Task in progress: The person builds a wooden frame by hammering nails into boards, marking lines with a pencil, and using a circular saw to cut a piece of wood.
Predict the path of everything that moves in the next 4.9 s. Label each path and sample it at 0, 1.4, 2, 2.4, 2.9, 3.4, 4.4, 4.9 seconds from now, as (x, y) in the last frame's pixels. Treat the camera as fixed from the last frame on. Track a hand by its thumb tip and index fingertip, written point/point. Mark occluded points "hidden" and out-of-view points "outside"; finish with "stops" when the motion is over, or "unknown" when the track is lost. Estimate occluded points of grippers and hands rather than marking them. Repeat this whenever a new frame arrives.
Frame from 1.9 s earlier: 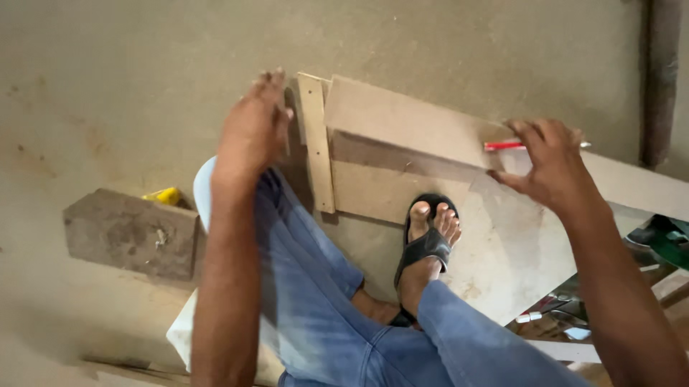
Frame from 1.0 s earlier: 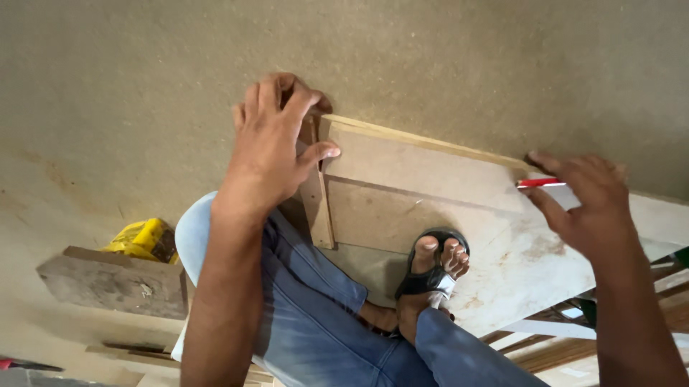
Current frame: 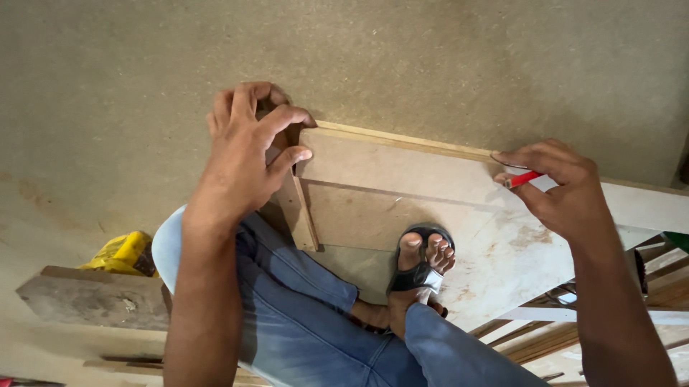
left hand: (310, 154)/(306, 124) (311, 155)/(306, 127) (311, 158)/(305, 128) (311, 156)/(311, 127) (311, 154)/(309, 122) (311, 156)/(310, 123) (309, 150)/(278, 95) (312, 149)/(316, 124)

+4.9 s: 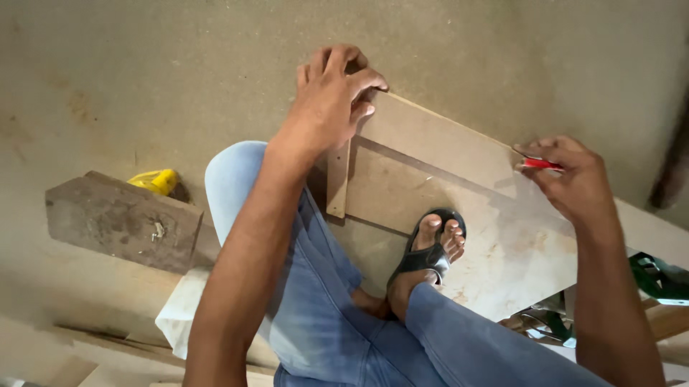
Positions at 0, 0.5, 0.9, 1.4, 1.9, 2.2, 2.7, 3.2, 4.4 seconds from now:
long MDF strip: (515, 175) (550, 190) (568, 195) (580, 199) (579, 196) (603, 205) (625, 218) (603, 199) (533, 183)
red pencil: (547, 164) (531, 165) (534, 165) (524, 161) (493, 127) (497, 122) (602, 264) hidden (378, 106)
left hand: (369, 111)/(381, 87) (367, 109)/(374, 86) (362, 102)/(372, 77) (358, 102)/(359, 79) (380, 139)/(416, 98) (455, 180)/(479, 167) (447, 176)/(464, 165) (431, 185)/(456, 161) (416, 196)/(419, 170)
right hand: (521, 166)/(523, 149) (502, 179)/(520, 148) (500, 177)/(523, 149) (496, 178)/(522, 153) (478, 158)/(505, 124) (488, 151)/(514, 116) (607, 257)/(636, 258) (615, 193)/(646, 180) (353, 155)/(382, 98)

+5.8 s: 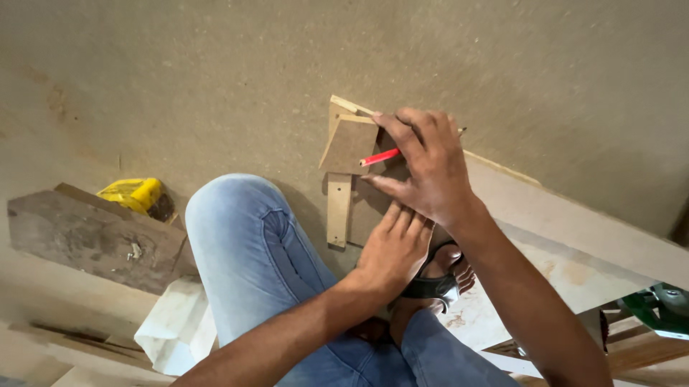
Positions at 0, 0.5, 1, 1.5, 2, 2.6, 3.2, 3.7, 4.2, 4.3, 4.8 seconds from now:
red pencil: (394, 153) (396, 153) (398, 152) (397, 153) (397, 152) (397, 152) (402, 150) (404, 121) (391, 125) (391, 124) (391, 117)
right hand: (373, 184)/(380, 119) (366, 189)/(381, 113) (361, 191)/(382, 118) (359, 190)/(380, 120) (366, 183)/(381, 118) (369, 183)/(379, 119) (367, 189)/(389, 109) (363, 160)/(391, 99) (362, 157)/(376, 120) (364, 156)/(375, 119) (364, 152)/(386, 108)

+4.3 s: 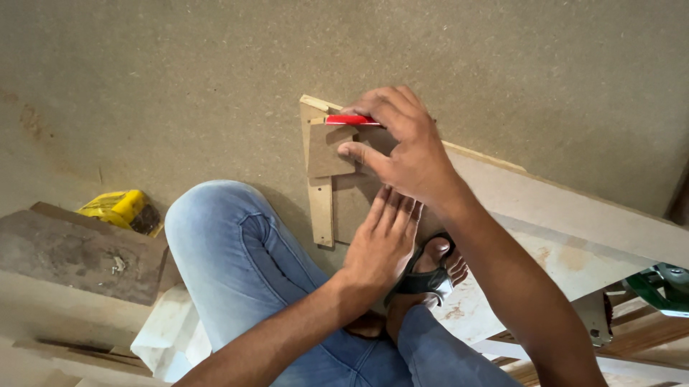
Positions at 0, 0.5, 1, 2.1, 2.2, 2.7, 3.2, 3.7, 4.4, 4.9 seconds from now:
long MDF strip: (527, 204) (527, 204) (527, 204) (527, 204) (527, 204) (527, 204) (527, 204) (527, 204) (552, 203) (671, 163)
red pencil: (364, 119) (364, 112) (367, 111) (470, 206) (443, 215) (386, 196) (388, 191) (444, 220) (483, 166) (638, 239)
small wooden block: (331, 147) (330, 146) (332, 132) (323, 122) (320, 119) (331, 120) (330, 124) (330, 126) (207, 85) (187, 86)
left hand: (406, 240)/(413, 198) (411, 237)/(417, 194) (334, 191)/(334, 149) (337, 182)/(335, 161) (339, 184)/(336, 162) (344, 181)/(337, 152) (340, 180)/(338, 152) (342, 180)/(336, 153) (250, 120)/(178, 81) unknown
right hand: (340, 154)/(348, 115) (340, 150)/(359, 104) (346, 146)/(360, 97) (449, 183)/(439, 199) (424, 195)/(413, 193) (375, 194)/(372, 161) (382, 192)/(369, 159) (437, 220)/(428, 192) (446, 194)/(478, 143) unknown

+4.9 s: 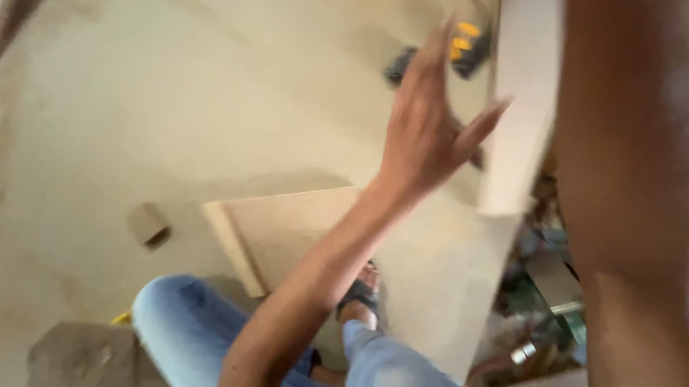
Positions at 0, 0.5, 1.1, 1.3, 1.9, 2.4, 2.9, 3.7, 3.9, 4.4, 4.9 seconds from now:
long MDF strip: (418, 147) (447, 83) (394, 170) (396, 167) (408, 174) (413, 158) (408, 155) (414, 157) stops
red pencil: (443, 193) (579, 187) (472, 286) stops
green handheld circular saw: (554, 290) (554, 290) (554, 290) (554, 290) (570, 299) outside outside outside outside outside outside
left hand: (496, 112)/(438, 38) (428, 134)/(451, 80) (388, 191)/(416, 160) (419, 206)/(445, 174) (512, 252)/(521, 212) (507, 254)/(510, 215) stops

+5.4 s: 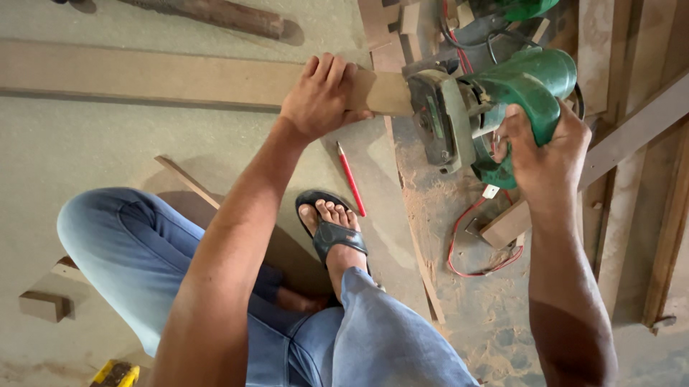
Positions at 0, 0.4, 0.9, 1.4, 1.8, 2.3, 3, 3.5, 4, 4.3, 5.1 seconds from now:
long MDF strip: (178, 77) (175, 74) (176, 71) (173, 71) (175, 69) (147, 71) (144, 74) (65, 152) outside (182, 95) (185, 166)
green handheld circular saw: (491, 116) (479, 104) (468, 87) (457, 75) (439, 27) (462, 58) (417, 103) hidden hidden hidden hidden
MDF panel with nailed edge strips: (181, 202) (181, 202) (181, 202) (181, 202) (181, 202) (181, 202) (181, 202) (181, 202) (181, 202) (167, 224) (194, 244)
left hand: (372, 119)/(348, 68) (371, 119)/(348, 68) (372, 121)/(348, 69) (370, 122)/(349, 67) (363, 126)/(351, 78) (367, 118)/(354, 64) (375, 113)/(371, 60) outside outside (111, 261)/(69, 278) (117, 274)/(83, 283)
right hand: (512, 106)/(506, 105) (509, 101)/(502, 106) (499, 89)/(495, 95) (489, 77)/(484, 71) (506, 86)/(500, 82) (530, 121)/(512, 123) (507, 161)/(490, 153) (225, 150)/(234, 124) (73, 184)/outside (250, 89)/(189, 41) (295, 94)/(243, 66)

